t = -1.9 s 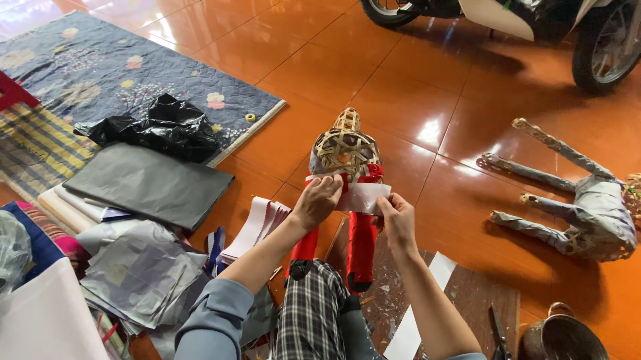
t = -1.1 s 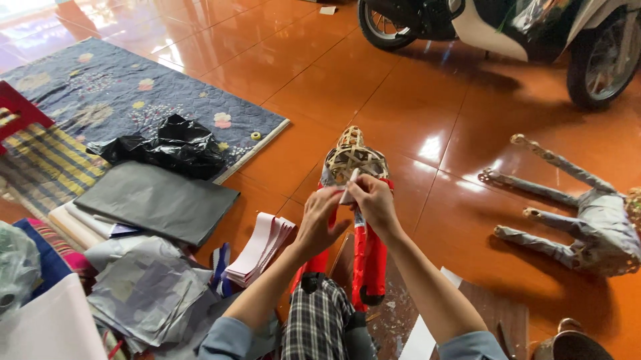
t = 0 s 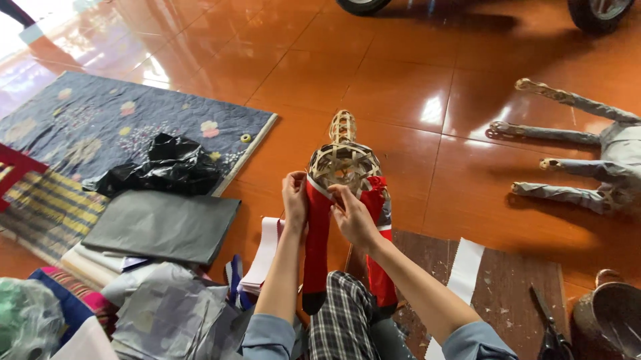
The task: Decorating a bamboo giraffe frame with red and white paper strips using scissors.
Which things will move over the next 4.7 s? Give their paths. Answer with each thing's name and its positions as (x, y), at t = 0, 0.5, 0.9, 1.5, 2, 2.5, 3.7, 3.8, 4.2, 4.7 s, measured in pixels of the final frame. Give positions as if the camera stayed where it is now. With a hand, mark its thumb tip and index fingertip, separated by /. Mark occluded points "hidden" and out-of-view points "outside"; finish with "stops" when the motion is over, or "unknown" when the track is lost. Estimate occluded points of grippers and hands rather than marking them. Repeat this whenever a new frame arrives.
bamboo animal frame with red legs: (345, 190) (347, 188) (348, 185) (352, 191) (340, 188) (348, 177) (348, 184) stops
left hand: (306, 174)/(305, 174) (304, 187)/(309, 177) (298, 172)/(306, 179) (301, 255)/(309, 246) (322, 290)/(301, 253) (337, 246)/(300, 220) (405, 330)/(413, 331) (406, 323)/(413, 322) (420, 311)/(412, 301) (430, 312)/(426, 304)
right hand: (331, 207)/(327, 187) (328, 203)/(322, 188) (326, 202)/(319, 185) (377, 256)/(381, 233) (356, 287)/(378, 250) (338, 224)/(302, 216) (436, 323)/(444, 300) (431, 325)/(442, 298) (440, 305)/(446, 306) (435, 320)/(452, 299)

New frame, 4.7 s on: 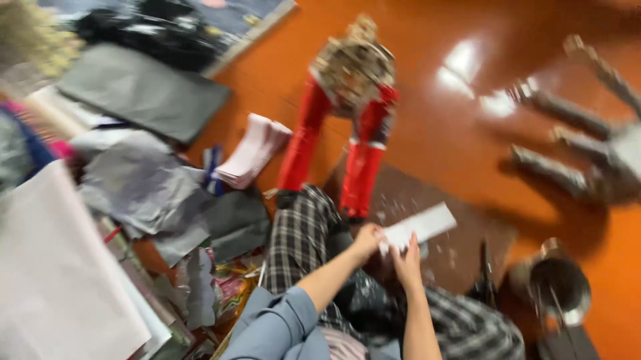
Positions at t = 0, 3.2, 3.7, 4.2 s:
thin glue spreader stick: hidden hidden (453, 233) (465, 223)
left hand: (389, 240)/(388, 233) (399, 253)/(395, 238) (404, 257)/(399, 243) (397, 261)/(397, 259)
right hand: (392, 246)/(412, 234) (493, 246)/(490, 239) (442, 264)/(442, 245) (435, 256)/(438, 237)

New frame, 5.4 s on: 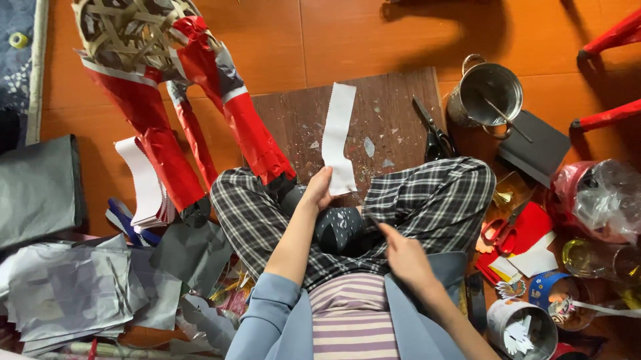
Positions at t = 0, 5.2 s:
red and white paper strip: (338, 137) (343, 155)
right hand: (391, 243)/(379, 226) (363, 174)/(363, 158)

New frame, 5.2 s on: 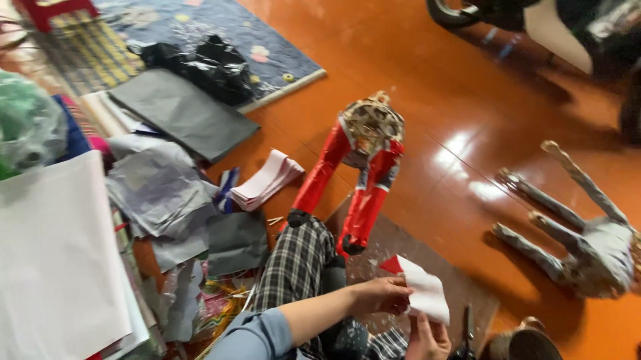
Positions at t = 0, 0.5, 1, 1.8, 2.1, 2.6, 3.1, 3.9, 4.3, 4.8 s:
bamboo animal frame with red legs: (366, 145) (371, 148) (385, 160) (378, 161) (385, 151) (372, 164) (384, 151) (388, 139) (388, 143) (388, 146)
red and white paper strip: (340, 137) (347, 137) (356, 146) (364, 139) stops
red and white paper strip: (423, 288) (443, 293) (463, 298) (401, 249) (399, 232) (350, 208) (353, 191) (356, 184) (377, 191) (369, 192)
left hand: (415, 292)/(417, 291) (378, 207)/(379, 217) (385, 244)/(377, 221) (371, 184)/(377, 180) (379, 180)/(383, 181) (364, 222)/(359, 232) (365, 179)/(376, 185) (393, 177)/(396, 169) (406, 203)/(415, 164) (407, 191)/(377, 154)

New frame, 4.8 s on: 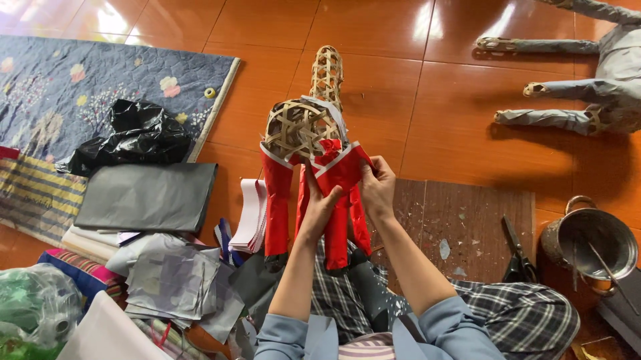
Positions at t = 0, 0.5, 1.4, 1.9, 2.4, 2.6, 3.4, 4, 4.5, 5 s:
bamboo animal frame with red legs: (309, 150) (305, 158) (308, 155) (309, 159) (300, 150) (299, 145) (328, 133) (325, 130) (302, 125) (302, 125)
red and white paper strip: (276, 165) (276, 165) (276, 165) (276, 165) (276, 165) (271, 160) (277, 139) stops
red and white paper strip: (339, 170) (329, 175) (330, 177) (339, 173) (332, 167) (331, 158) (336, 141) stops
folded bunch of red-edged white paper strips: hidden hidden hidden hidden hidden hidden (246, 207) (249, 208) (243, 204) (217, 192)
left hand: (351, 189)/(306, 160) (346, 189)/(309, 161) (342, 191)/(317, 166) (361, 224)/(314, 193) (242, 236)/(264, 215) (297, 242)/(277, 207) (234, 251)/(233, 251) (241, 237)/(234, 236) (229, 226)/(222, 225) (193, 200)/(192, 196)
right hand: (360, 155)/(357, 165) (339, 159)/(337, 165) (336, 182)/(348, 157) (320, 163)/(356, 138) (313, 235)/(341, 195) (325, 247)/(345, 194) (393, 253)/(405, 229) (394, 248)/(396, 234) (390, 256)/(390, 244) (396, 251)/(391, 244)

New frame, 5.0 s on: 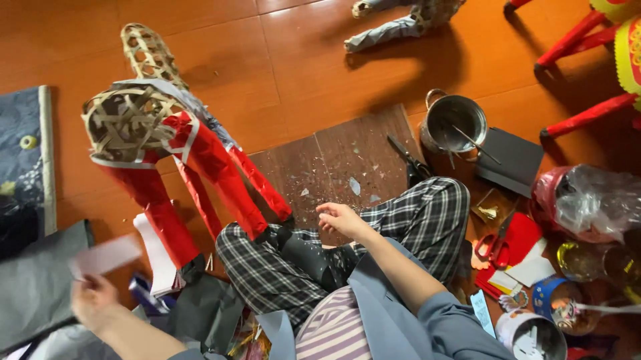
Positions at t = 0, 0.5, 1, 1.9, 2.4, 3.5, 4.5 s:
folded bunch of red-edged white paper strips: (106, 256) (344, 142) (339, 205) (336, 195) (327, 189) (343, 200) (365, 208)
red-handled scissors: (495, 245) (495, 245) (495, 245) (495, 245) (495, 245) (504, 232) (409, 238)
left hand: (79, 282)/(74, 278) (279, 229)/(251, 191) (323, 176)/(314, 164) (330, 193)/(320, 179) (327, 190)/(314, 177) (347, 191)/(346, 181) (361, 211)/(364, 196)
right hand: (320, 216)/(315, 212) (354, 194)/(340, 169) (345, 223)/(346, 187) (352, 176)/(352, 176) (340, 198)/(340, 187) (501, 241)/(519, 226) (423, 230)/(392, 249)

